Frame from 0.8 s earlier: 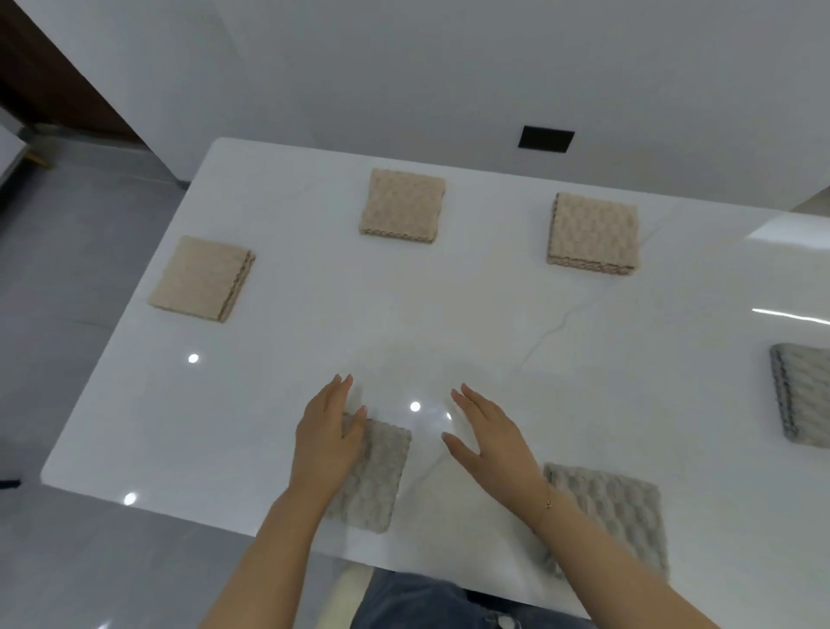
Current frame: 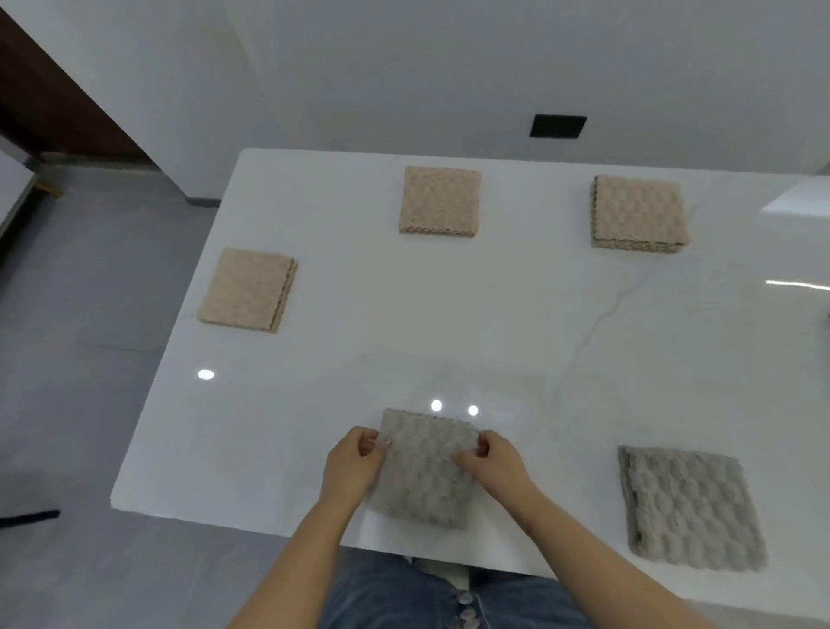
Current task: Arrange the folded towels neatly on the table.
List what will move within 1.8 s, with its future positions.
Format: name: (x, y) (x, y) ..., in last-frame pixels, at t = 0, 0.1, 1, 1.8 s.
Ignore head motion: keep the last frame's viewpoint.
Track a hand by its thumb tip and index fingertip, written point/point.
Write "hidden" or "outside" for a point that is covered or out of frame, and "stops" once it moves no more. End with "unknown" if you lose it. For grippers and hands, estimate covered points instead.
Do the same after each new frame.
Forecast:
light gray folded towel: (424, 468) (420, 467) (396, 478) (402, 477)
left hand: (387, 437)/(382, 438) (383, 439)/(378, 442) (373, 441)/(360, 436) (393, 468)/(388, 427)
right hand: (455, 453)/(464, 450) (449, 449)/(458, 444) (430, 455)/(446, 458) (412, 476)/(430, 438)

